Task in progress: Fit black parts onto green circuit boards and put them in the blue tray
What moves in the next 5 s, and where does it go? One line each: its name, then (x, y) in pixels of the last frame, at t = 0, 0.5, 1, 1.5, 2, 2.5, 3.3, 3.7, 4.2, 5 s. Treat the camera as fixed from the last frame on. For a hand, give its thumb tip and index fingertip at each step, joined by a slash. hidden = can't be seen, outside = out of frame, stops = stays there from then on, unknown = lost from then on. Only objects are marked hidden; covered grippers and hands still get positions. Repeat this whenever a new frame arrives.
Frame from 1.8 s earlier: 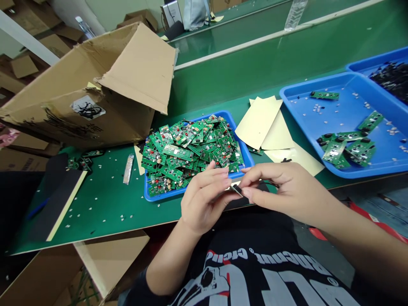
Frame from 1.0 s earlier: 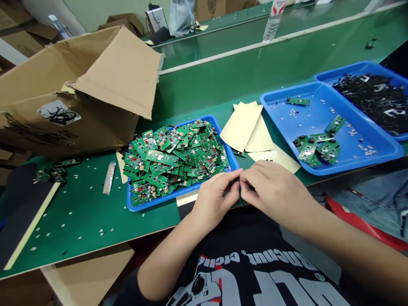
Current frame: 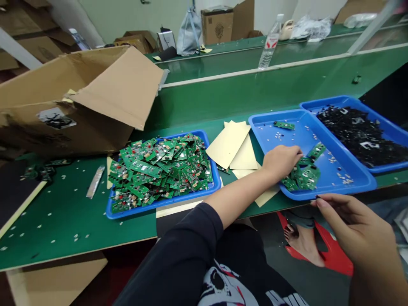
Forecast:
green circuit board: hidden hidden hidden (193, 193) (191, 177) (194, 181) (195, 198) (202, 199) (202, 202) (204, 194)
thin black strip: (314, 201) (261, 190) (220, 195) (213, 190) (207, 178) (216, 182) (216, 189) (208, 192) hidden hidden
left hand: (304, 155)/(301, 157) (254, 184)/(256, 182) (194, 185)/(201, 183) (193, 187)/(192, 196) (190, 174)/(189, 182) (192, 183)/(190, 188) (198, 192)/(195, 189) (201, 193)/(210, 184) (203, 194)/(211, 186) (202, 195)/(212, 192)
right hand: (316, 203)/(319, 200) (260, 193)/(261, 189) (213, 193)/(212, 192) (206, 188)/(201, 187) (200, 175)/(195, 174) (210, 181)/(209, 164) (214, 190)/(207, 177) (211, 200)/(209, 204) (211, 198)/(209, 206) (212, 195)/(205, 194)

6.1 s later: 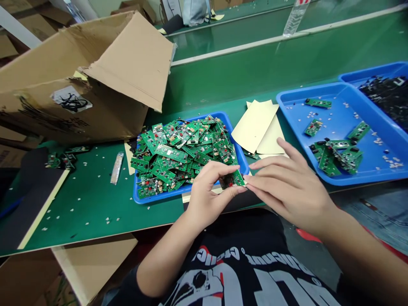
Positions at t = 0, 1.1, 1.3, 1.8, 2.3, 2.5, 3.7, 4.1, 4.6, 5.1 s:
green circuit board: (235, 178) (246, 180) (245, 182) (242, 181) (243, 195) (239, 192) (252, 183) (252, 182) (252, 186) (247, 188)
thin black strip: hidden (260, 192) (266, 197) (265, 179) (249, 178) (247, 172) hidden (263, 193) (265, 187) (271, 199)
left hand: (246, 189)/(241, 169) (249, 187)/(240, 172) (251, 187)/(241, 175) (256, 200)/(244, 178) (248, 193)/(249, 172) (240, 185)/(251, 178) (241, 187)/(253, 181) (234, 184)/(248, 180) (242, 197)/(250, 198) (245, 196)/(246, 199)
right hand: (251, 186)/(244, 190) (251, 184)/(255, 191) (250, 188)/(256, 196) (248, 183)/(247, 183) (255, 179)/(248, 180) (254, 173)/(247, 176) (258, 180)/(249, 179) (257, 185)/(261, 196) (252, 177)/(263, 190) (253, 185)/(263, 198)

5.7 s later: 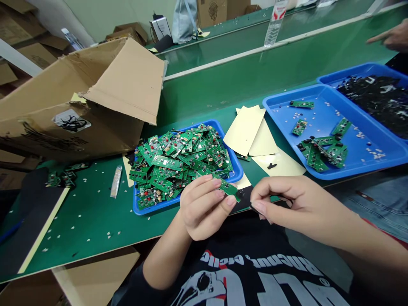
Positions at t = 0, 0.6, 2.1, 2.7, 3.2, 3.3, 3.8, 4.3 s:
green circuit board: (230, 192) (229, 192) (244, 191) (269, 184) (299, 172) (301, 174) (320, 161) (325, 151)
thin black strip: (275, 200) (273, 189) (271, 166) (281, 177) (317, 174) (319, 175) (347, 164) (335, 166)
left hand: (228, 195)/(228, 204) (229, 202)/(226, 205) (241, 195)/(237, 173) (264, 177)/(261, 167) (291, 165)/(288, 155) (288, 167)/(288, 159) (301, 154)/(301, 153) (321, 146)/(318, 146)
right hand: (254, 204)/(259, 218) (249, 198)/(251, 207) (256, 170)/(254, 178) (278, 181)/(278, 177) (303, 178)/(310, 167) (306, 178)/(313, 167) (343, 172)/(350, 164) (335, 171)/(335, 162)

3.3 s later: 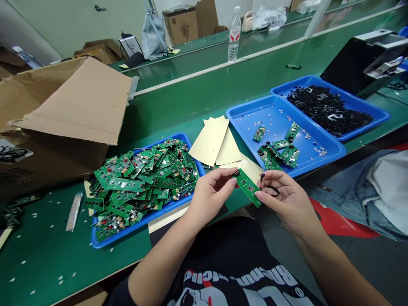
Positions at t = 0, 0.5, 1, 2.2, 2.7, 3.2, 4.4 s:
green circuit board: (248, 187) (271, 169) (274, 159) (258, 167) stops
thin black strip: (266, 185) (291, 171) (282, 173) (190, 215) (206, 196) (211, 183) (207, 191)
left hand: (239, 181)/(240, 172) (257, 163)/(258, 162) (271, 155)/(270, 155) (183, 210)/(184, 215) (185, 197)/(189, 189) (180, 185)/(183, 187) (180, 201)/(183, 200)
right hand: (255, 190)/(263, 178) (287, 179)/(294, 170) (282, 178)/(282, 169) (207, 200)/(206, 174) (208, 196)/(210, 203) (207, 187)/(214, 186) (206, 192)/(206, 195)

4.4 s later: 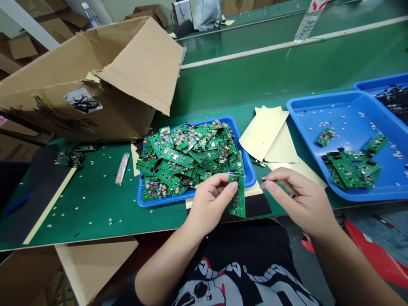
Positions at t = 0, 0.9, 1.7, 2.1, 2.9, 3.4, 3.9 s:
green circuit board: (237, 196) (249, 203) (243, 211) (250, 217) (258, 202) (259, 201) (260, 199)
thin black strip: (269, 182) (257, 184) hidden hidden hidden (277, 185) (274, 202)
left hand: (241, 184)/(239, 184) (248, 189)/(254, 175) (253, 192)/(262, 186) (264, 195)/(272, 203) (261, 200)/(262, 216) (255, 197)/(267, 183) (253, 201)/(259, 186)
right hand: (267, 183)/(266, 186) (258, 188)/(262, 197) (267, 186)/(254, 188) (272, 191)/(256, 195) (275, 197)/(264, 201) (312, 208)/(305, 161) (263, 207)/(263, 208)

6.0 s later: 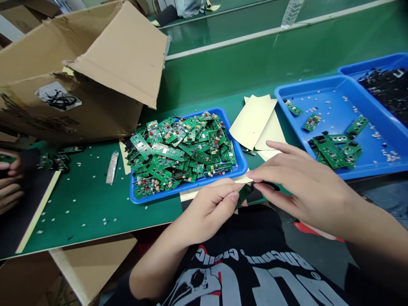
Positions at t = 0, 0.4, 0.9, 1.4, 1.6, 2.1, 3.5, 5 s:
green circuit board: (244, 194) (245, 180) (246, 182) (243, 189) (239, 183) (240, 183) (283, 166) (328, 138)
thin black strip: (256, 183) (263, 176) (264, 200) (265, 202) (249, 190) hidden (324, 165) (378, 131)
left hand: (241, 193)/(247, 213) (242, 191)/(256, 175) (236, 184)/(244, 171) (244, 195)/(242, 177) (243, 196)/(242, 173) (239, 183)/(245, 166) (291, 154)/(292, 153) (322, 137)/(319, 120)
right hand: (260, 182)/(244, 184) (291, 173)/(276, 161) (249, 191)/(258, 204) (246, 194)/(257, 206) (246, 188)/(247, 197) (248, 177)/(250, 186) (328, 172)/(318, 165) (340, 149)/(380, 127)

